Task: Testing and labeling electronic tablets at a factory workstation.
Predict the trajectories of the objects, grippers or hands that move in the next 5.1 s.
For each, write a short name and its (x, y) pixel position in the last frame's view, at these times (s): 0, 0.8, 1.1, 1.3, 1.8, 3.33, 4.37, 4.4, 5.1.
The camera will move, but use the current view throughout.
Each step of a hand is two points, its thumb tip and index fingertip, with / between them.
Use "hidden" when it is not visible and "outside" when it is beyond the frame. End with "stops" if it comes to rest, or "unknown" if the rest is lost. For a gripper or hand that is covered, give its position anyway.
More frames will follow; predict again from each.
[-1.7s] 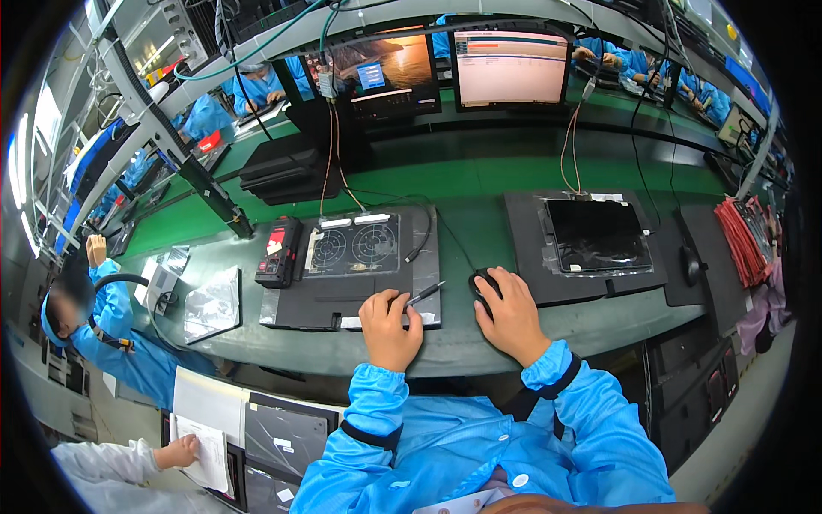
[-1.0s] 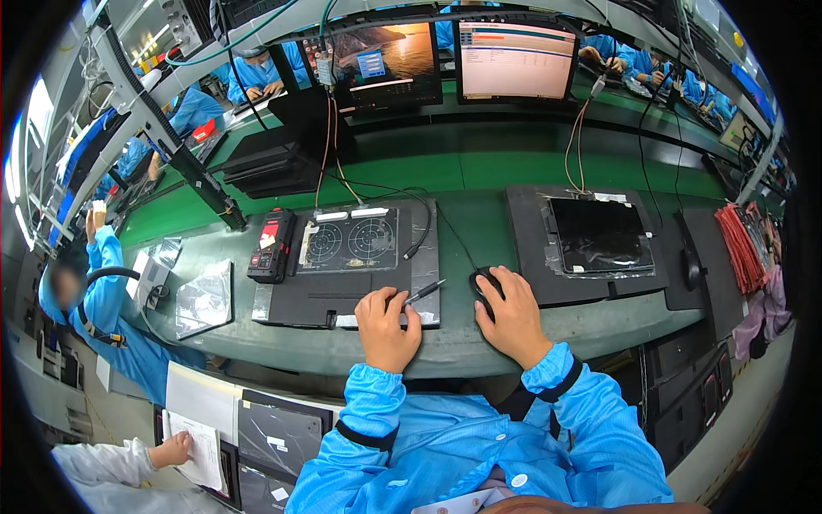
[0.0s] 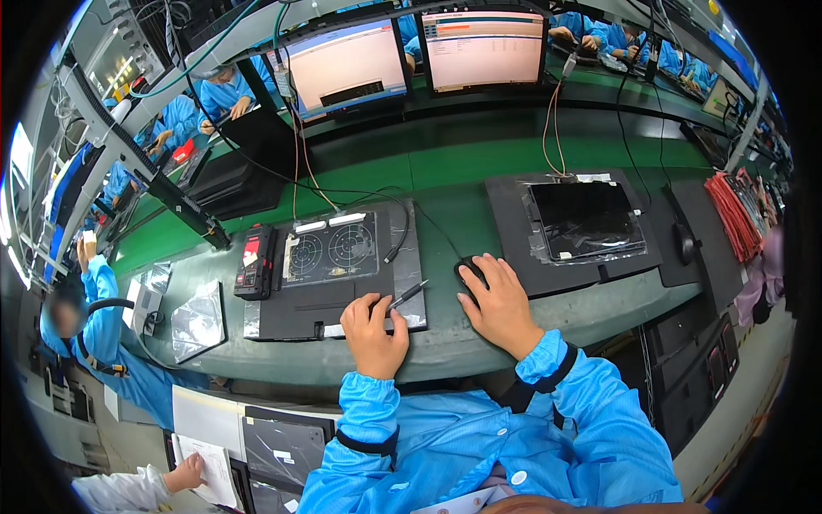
black and clear pen: (407, 294) (408, 293) (413, 295) (433, 317) (477, 230) (489, 237) stops
black and red rugged phone: (253, 258) (253, 258) (253, 258) (253, 258) (257, 255) (343, 319) (342, 242) (342, 240) (328, 241)
black USB cable: (403, 238) (403, 238) (403, 238) (403, 238) (403, 238) (384, 304) (404, 205) stops
left hand: (392, 313)/(388, 300) (393, 311)/(389, 299) (400, 312)/(398, 305) (427, 325)/(426, 318) (270, 266)/(246, 255) (337, 342)/(317, 293) (339, 265)/(339, 222) (338, 264)/(336, 221) (325, 266)/(293, 242)
right hand: (464, 296)/(464, 269) (463, 296)/(464, 266) (462, 307)/(457, 278) (448, 319)/(435, 297) (489, 248)/(490, 235) (393, 314)/(380, 300) (368, 258)/(362, 230) (368, 257)/(362, 230) (364, 259)/(356, 235)

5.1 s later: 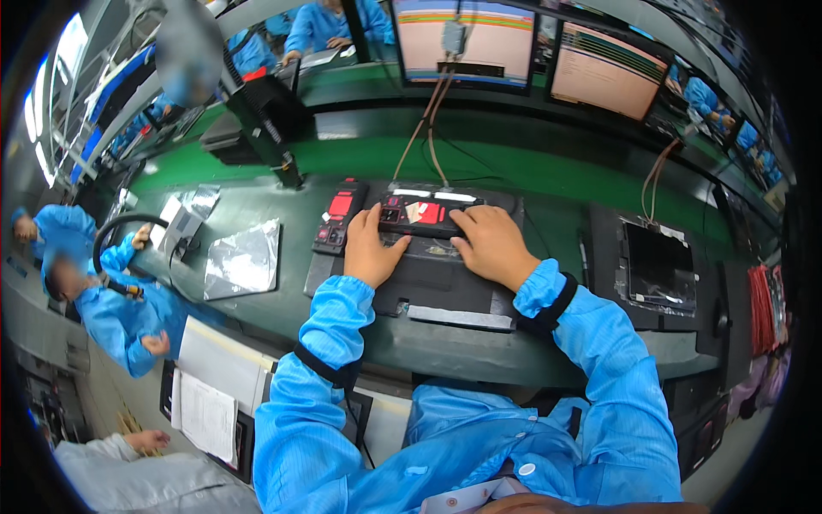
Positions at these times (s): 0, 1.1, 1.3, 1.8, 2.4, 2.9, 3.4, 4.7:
black and clear pen: (583, 258) (583, 258) (583, 258) (583, 258) (583, 258) (583, 258) (568, 232) (575, 364)
black and red rugged phone: (421, 215) (401, 215) (419, 217) stops
film-wrapped gray tablet: (659, 267) (659, 267) (659, 267) (659, 267) (665, 278) (498, 362) (450, 384) (474, 377)
black USB cable: (507, 200) (500, 213) stops
black USB cable with silver plug: hidden hidden (715, 276) (689, 276) (716, 288) (687, 303) stops
left hand: (405, 239)/(376, 204) (388, 240)/(362, 208) (423, 278)/(412, 239) (624, 333)/(634, 299) (635, 295)/(660, 268) (468, 389)/(465, 359) (447, 398)/(451, 376) (460, 407)/(451, 381)
right hand: (455, 244)/(454, 217) (454, 295)/(457, 254) (610, 300)/(609, 282) (679, 276)/(678, 265) (709, 294)/(714, 283) (602, 294)/(606, 291) (571, 243)/(586, 241) (550, 331)/(555, 317)

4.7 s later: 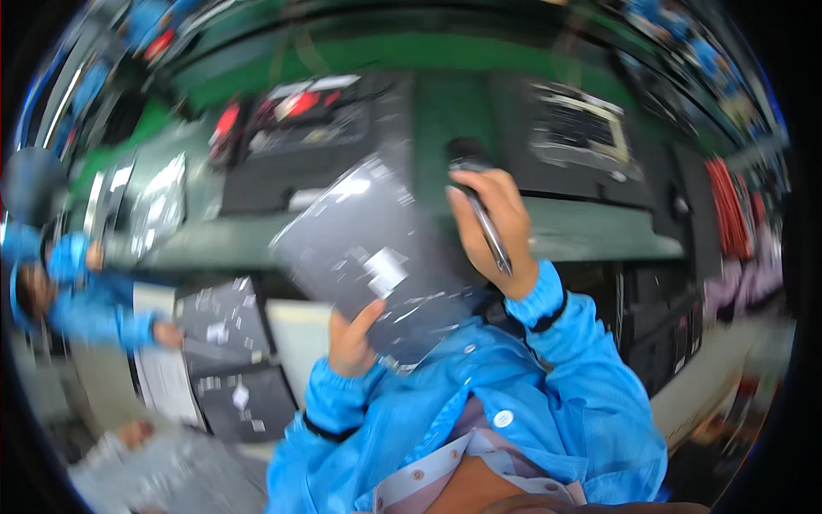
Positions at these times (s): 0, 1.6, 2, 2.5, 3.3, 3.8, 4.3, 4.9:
black and clear pen: (488, 231) (477, 113) stops
film-wrapped gray tablet: (372, 261) (274, 380) (271, 398) (259, 344) stops
film-wrapped gray tablet: (158, 206) (158, 206) (158, 206) (158, 206) (161, 221) (184, 365) (266, 419) (272, 419)
black foam tray: hidden (345, 260) (257, 350) (256, 394) stops
left hand: (376, 303)/(364, 276) (296, 418)/(285, 377) (279, 404)/(278, 388) (265, 360)/(279, 379) (156, 244)/(160, 250) (187, 391)/(186, 377) (266, 442)/(262, 437) (280, 430)/(263, 437)
right hand: (449, 196)/(453, 180) (482, 259)/(473, 230) (303, 310)/(304, 299) (310, 298)/(307, 286) (358, 307)/(353, 288) (367, 314)/(358, 299) (345, 319)/(324, 288) (322, 326)/(295, 302)

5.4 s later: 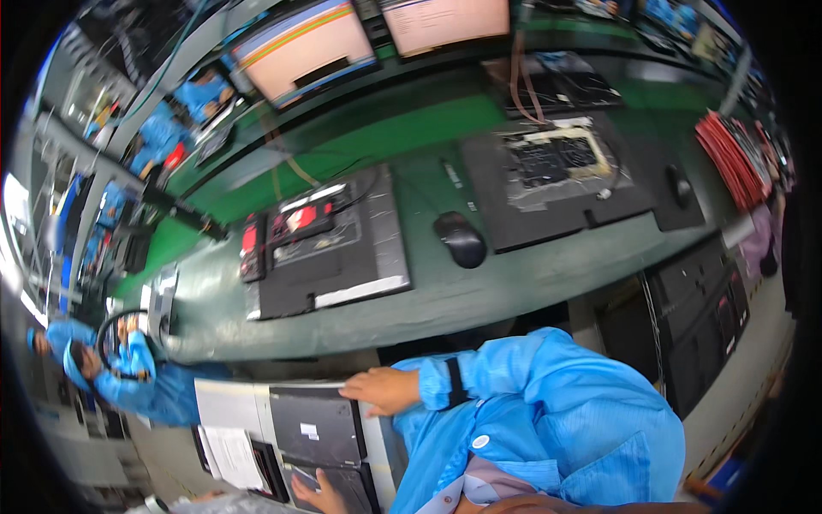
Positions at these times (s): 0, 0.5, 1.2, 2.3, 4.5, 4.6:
film-wrapped gray tablet: (327, 490) (305, 483) stops
black foam tray holding two tablets: (552, 84) (552, 84) (526, 91) (618, 77) (705, 169) (705, 169)
left hand: (318, 473)/(304, 478) (461, 333)/(460, 327) (516, 322)/(515, 316) (498, 326)/(499, 319) (441, 303)/(435, 306) (443, 303)/(434, 309)
right hand: (372, 418)/(345, 394) (689, 106)/(679, 101) (584, 82)/(604, 100) (673, 113)/(668, 118) (681, 188)/(693, 179) (681, 188)/(693, 179)

